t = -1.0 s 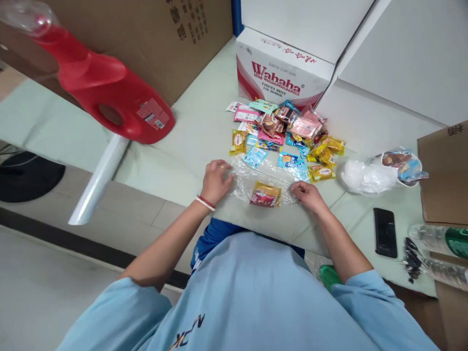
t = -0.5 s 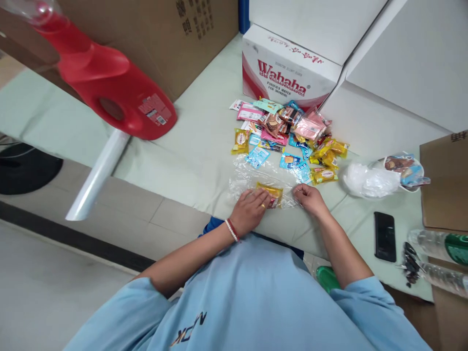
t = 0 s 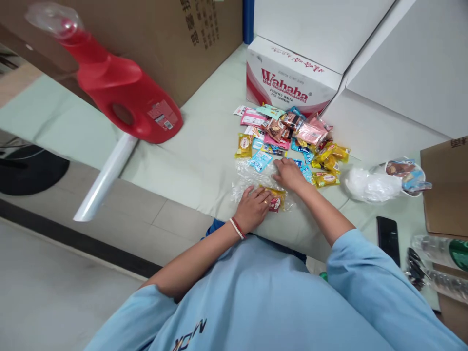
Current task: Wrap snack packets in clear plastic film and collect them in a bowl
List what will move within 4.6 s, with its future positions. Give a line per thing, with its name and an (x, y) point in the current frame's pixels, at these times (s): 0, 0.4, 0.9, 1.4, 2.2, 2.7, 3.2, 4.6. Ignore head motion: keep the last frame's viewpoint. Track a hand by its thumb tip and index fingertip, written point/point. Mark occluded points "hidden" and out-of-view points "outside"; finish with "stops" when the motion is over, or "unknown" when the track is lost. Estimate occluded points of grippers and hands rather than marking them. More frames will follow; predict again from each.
clear plastic film sheet: (263, 185) (264, 191) (268, 194) (274, 197) (272, 196) (275, 197) (280, 198) (270, 195)
left hand: (270, 204)/(276, 197) (269, 203)/(272, 198) (250, 200)/(256, 199) (261, 190)/(256, 175) (249, 184)/(245, 187) (258, 192)/(252, 188) (266, 201)/(268, 203) (265, 212)/(269, 196)
right hand: (275, 175)/(274, 165) (276, 185)/(272, 185) (267, 207)/(255, 198) (265, 209)/(254, 206) (268, 209)/(255, 200) (267, 210)/(254, 204) (270, 215)/(257, 211) (275, 192)/(274, 195)

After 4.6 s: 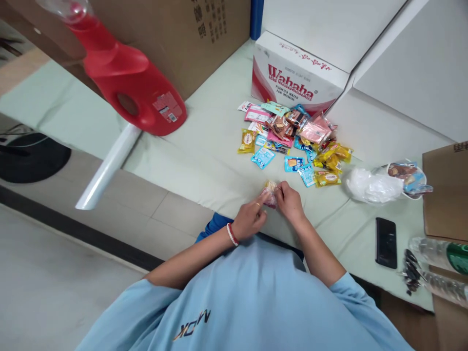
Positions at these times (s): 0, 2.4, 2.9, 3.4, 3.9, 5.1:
yellow and red snack packet: (271, 193) hidden (431, 178) stops
clear plastic film sheet: (271, 192) hidden (429, 178) stops
clear plastic film sheet: hidden hidden hidden hidden (410, 182) (276, 204)
left hand: (266, 209)/(271, 192) (256, 207)/(264, 202) (255, 208)/(263, 203) (255, 209)/(261, 205) (255, 206)/(260, 205) (275, 197)/(273, 203)

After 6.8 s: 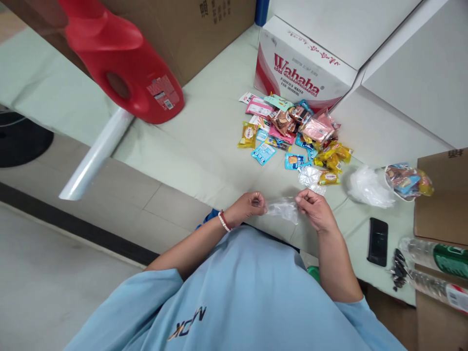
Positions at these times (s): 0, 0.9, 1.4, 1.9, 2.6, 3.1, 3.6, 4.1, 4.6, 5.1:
clear plastic film sheet: (282, 209) (268, 192) (274, 194) (264, 202) (266, 196) (267, 197) (266, 192) (268, 204) (272, 207) (285, 205)
left hand: (268, 212)/(261, 208) (252, 180)/(246, 188) (258, 186)/(253, 191) (251, 184)/(251, 188) (260, 188)/(252, 190) (257, 184)/(251, 190) (243, 174)/(236, 180) (258, 181)/(257, 185) (274, 215)/(275, 201) (262, 234)/(261, 225)
right hand: (294, 196)/(297, 199) (288, 199)/(289, 198) (309, 191)/(301, 193) (274, 201)/(273, 201) (279, 196)/(278, 197) (286, 195)/(283, 192) (295, 218)/(290, 217) (299, 199)/(290, 197) (298, 199)/(287, 199) (308, 193)/(309, 194)

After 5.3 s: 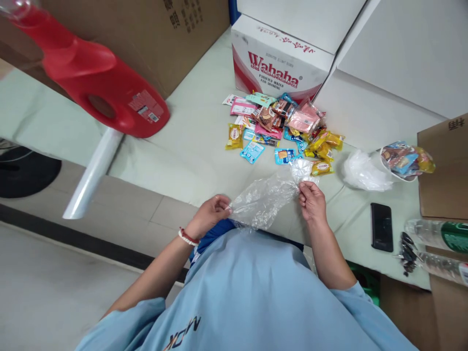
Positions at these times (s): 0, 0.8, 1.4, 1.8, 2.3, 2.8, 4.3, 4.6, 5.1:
clear plastic film sheet: (265, 201) (285, 186) (278, 195) (273, 197) (269, 194) (257, 185) (256, 193) (261, 195) (257, 191)
left hand: (235, 211)/(229, 205) (277, 196)/(275, 199) (277, 195)/(278, 199) (273, 188)/(271, 193) (266, 182)/(262, 189) (229, 173)/(223, 179) (244, 198)/(244, 184) (249, 193)/(251, 173) (249, 185)/(254, 171)
right hand: (300, 184)/(303, 185) (302, 188)/(303, 190) (282, 195)/(284, 194) (277, 197)/(280, 198) (276, 196)/(279, 199) (290, 197)/(294, 200) (287, 204)/(291, 199) (301, 208)/(303, 203) (249, 233)/(236, 219)

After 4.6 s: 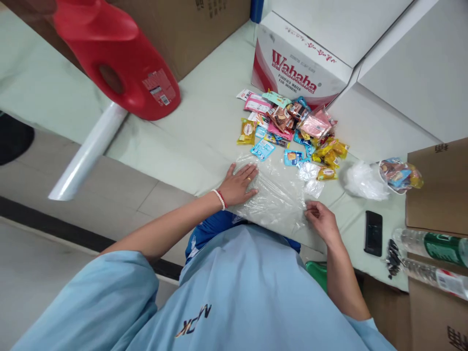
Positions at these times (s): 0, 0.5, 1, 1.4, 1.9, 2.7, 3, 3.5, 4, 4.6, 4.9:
pink snack packet: (316, 125) (316, 125) (316, 125) (316, 125) (313, 125) (318, 121) (327, 120) (265, 185) (261, 186) stops
left hand: (257, 190)/(260, 171) (257, 182)/(263, 168) (254, 186)/(259, 174) (246, 200)/(251, 172) (241, 207)/(250, 173) unknown
right hand: (307, 209)/(309, 204) (255, 229)/(242, 215) (250, 218)/(243, 205) (287, 190)/(280, 183) (313, 137)/(318, 125) (322, 126)/(327, 121) (322, 131)/(331, 125) (266, 193)/(265, 180) (264, 195)/(262, 182) (263, 198)/(259, 182) (261, 194)/(261, 183)

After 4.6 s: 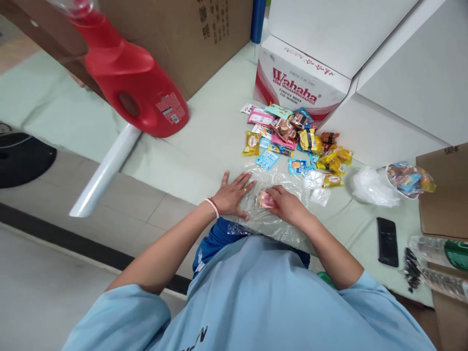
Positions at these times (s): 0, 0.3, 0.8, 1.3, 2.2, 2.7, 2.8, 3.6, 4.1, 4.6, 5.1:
clear plastic film sheet: (271, 207) (271, 207) (271, 207) (274, 193) (268, 185) (266, 196) (269, 197) (288, 199) (282, 199) (271, 194) (287, 199)
pink snack packet: (267, 200) (265, 198) (273, 200) (273, 200) (278, 197) (271, 201) (269, 200) (275, 200) (273, 197) (269, 194) (284, 199)
right hand: (270, 208)/(265, 192) (267, 204)/(267, 193) (291, 241)/(286, 221) (303, 211)/(300, 213) (277, 172)/(275, 170) (277, 205)/(266, 200) (277, 208)/(264, 202) (278, 212)/(267, 211) (299, 204)/(297, 201) (275, 190)/(272, 194) (291, 200)/(284, 201)

